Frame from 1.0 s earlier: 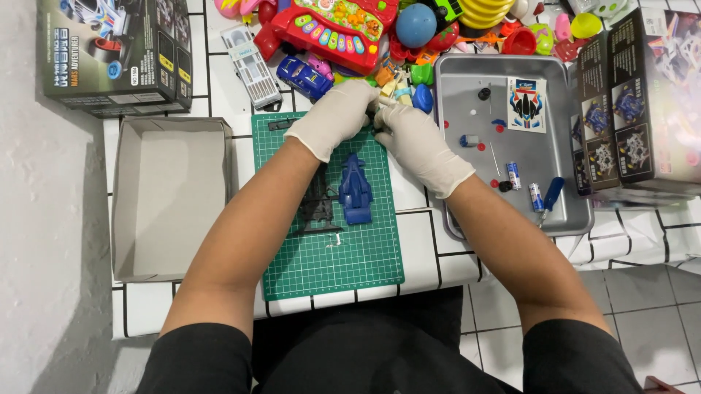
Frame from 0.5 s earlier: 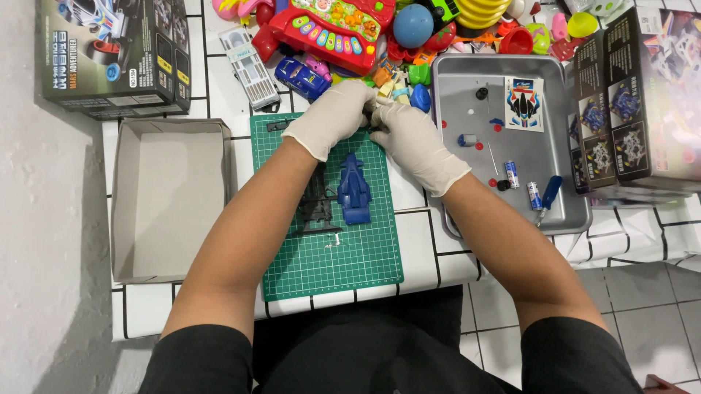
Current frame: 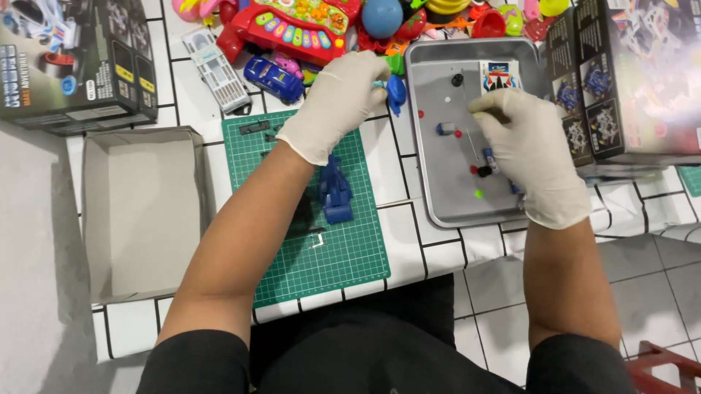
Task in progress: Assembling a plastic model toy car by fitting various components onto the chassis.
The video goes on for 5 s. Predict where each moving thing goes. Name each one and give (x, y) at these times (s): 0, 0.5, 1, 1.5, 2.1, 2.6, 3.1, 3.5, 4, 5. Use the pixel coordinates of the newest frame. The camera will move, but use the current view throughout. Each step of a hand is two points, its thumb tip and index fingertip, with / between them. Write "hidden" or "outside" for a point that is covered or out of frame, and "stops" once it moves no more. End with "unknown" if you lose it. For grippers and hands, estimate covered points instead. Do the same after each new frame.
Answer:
black plastic wheel: (457, 80) (441, 80) (421, 80) (398, 80) hidden hidden hidden (346, 112) stops
black plastic wheel: (484, 172) (488, 172) (493, 171) (444, 154) (363, 130) (349, 121) stops
left hand: (386, 94)/(381, 86) (441, 70)/(456, 71) (448, 82)/(459, 78) (392, 81)/(405, 65) (327, 106)/(332, 101) (330, 111)/(334, 106) (321, 95)/(318, 95) (284, 137)/(276, 97) (262, 240)/(268, 234) (264, 230)/(268, 225)
right hand: (481, 117)/(468, 112) (495, 181)/(486, 169) (498, 177)/(493, 169) (450, 159)/(434, 150) (367, 138)/(358, 123) (356, 129)/(340, 116) (347, 127)/(337, 112) (346, 126)/(339, 107) (488, 125)/(479, 120) (476, 184)/(479, 168)

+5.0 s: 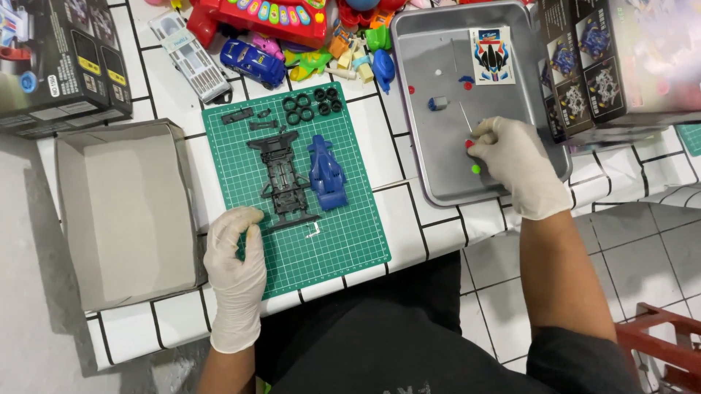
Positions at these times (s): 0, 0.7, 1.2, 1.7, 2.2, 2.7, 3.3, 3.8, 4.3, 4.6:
small red roller: (469, 143) (477, 126) hidden hidden hidden hidden hidden hidden hidden hidden
small red roller: (411, 90) (411, 90) (411, 90) (411, 90) (413, 90) (381, 94) (325, 103) (232, 184) (238, 184) (239, 180)
left hand: (256, 222)/(259, 216) (248, 221)/(256, 215) (245, 223)/(255, 215) (243, 224)/(255, 216) (247, 224)/(255, 219) (243, 223)/(251, 217) (236, 226)/(219, 200) (247, 226)/(208, 196) (253, 225)/(216, 193) (254, 226)/(220, 193)
right hand: (472, 158)/(474, 141) (474, 133)/(483, 129) (471, 92)/(470, 81) (470, 92)/(468, 88) (415, 99)/(411, 83) (416, 86)/(411, 80) (336, 111)/(324, 96) (238, 183)/(233, 181) (249, 176)/(244, 175) (248, 166)/(244, 172)

